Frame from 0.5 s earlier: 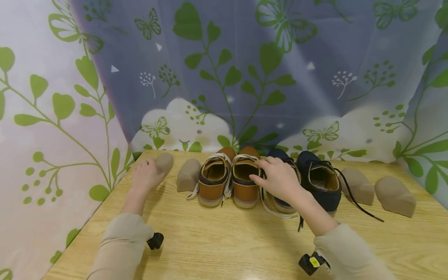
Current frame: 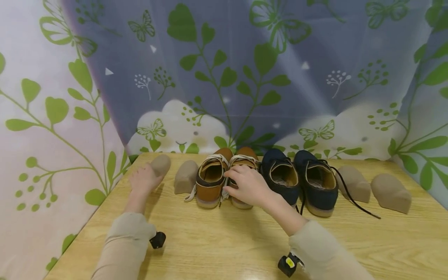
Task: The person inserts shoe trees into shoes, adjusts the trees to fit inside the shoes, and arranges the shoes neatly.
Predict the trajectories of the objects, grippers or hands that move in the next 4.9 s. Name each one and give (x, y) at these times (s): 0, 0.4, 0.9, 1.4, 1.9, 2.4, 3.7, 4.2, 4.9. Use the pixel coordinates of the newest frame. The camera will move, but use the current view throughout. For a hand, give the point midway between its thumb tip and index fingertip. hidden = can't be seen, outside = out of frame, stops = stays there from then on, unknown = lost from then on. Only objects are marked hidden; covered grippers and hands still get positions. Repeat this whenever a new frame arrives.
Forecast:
beige molded shoe tree: (160, 166) (159, 166) (158, 167) (159, 169) (161, 163) (165, 153) (188, 155) (192, 158) (200, 161)
left hand: (159, 170) (158, 170) (158, 173) (158, 171) (153, 158) (156, 150) (180, 148) (186, 149) (195, 153)
right hand: (225, 180) (216, 187) (216, 187) (215, 187) (215, 188) stops

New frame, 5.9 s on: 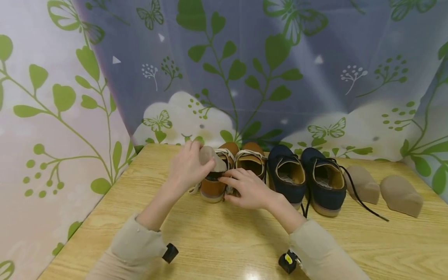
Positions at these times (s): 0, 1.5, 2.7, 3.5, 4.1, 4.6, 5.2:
beige molded shoe tree: (212, 160) (210, 163) (216, 165) (217, 165) (218, 164) (220, 164) (222, 163)
left hand: (209, 152) (207, 156) (212, 160) (216, 161) (218, 161) stops

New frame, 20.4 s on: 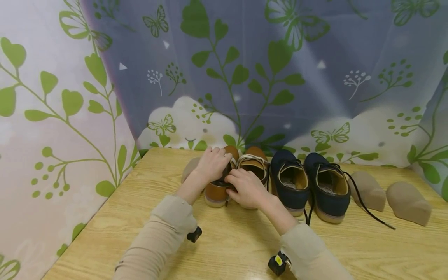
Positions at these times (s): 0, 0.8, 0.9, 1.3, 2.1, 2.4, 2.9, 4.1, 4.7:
beige molded shoe tree: (189, 168) (189, 168) (189, 168) (189, 168) (189, 168) (189, 168) (195, 174) (196, 170) (199, 169)
left hand: (226, 161) (227, 161) (227, 161) (226, 161) (209, 158) (200, 159) (194, 167) (197, 177) (197, 179)
right hand: (226, 184) (226, 184) (226, 184) (226, 183) (230, 185) (235, 184) (243, 182) (257, 186) (257, 186)

